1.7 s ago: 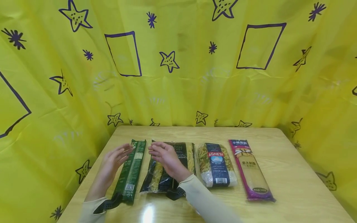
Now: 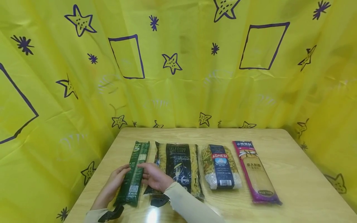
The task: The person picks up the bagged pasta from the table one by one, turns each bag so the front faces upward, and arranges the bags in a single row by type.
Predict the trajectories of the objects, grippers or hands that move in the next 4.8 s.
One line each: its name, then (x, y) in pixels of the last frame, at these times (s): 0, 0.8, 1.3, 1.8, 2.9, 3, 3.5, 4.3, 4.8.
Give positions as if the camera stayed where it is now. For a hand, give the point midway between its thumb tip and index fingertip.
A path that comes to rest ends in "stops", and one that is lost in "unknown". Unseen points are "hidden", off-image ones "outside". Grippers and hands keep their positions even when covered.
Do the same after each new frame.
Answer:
left hand: (132, 167) (132, 168) (132, 170) (132, 170) (135, 172) (135, 172) (135, 174) (131, 178) (128, 177)
right hand: (140, 166) (139, 168) (137, 169) (139, 168) (133, 170) (132, 171) (130, 172) (126, 174) (130, 172)

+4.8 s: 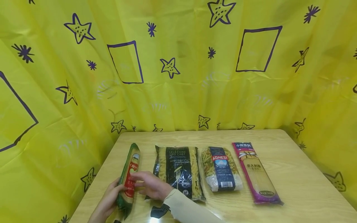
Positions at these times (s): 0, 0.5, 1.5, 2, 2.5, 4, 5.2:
right hand: (131, 177) (133, 176) (133, 178) (134, 177) (134, 176) (140, 169) (137, 168)

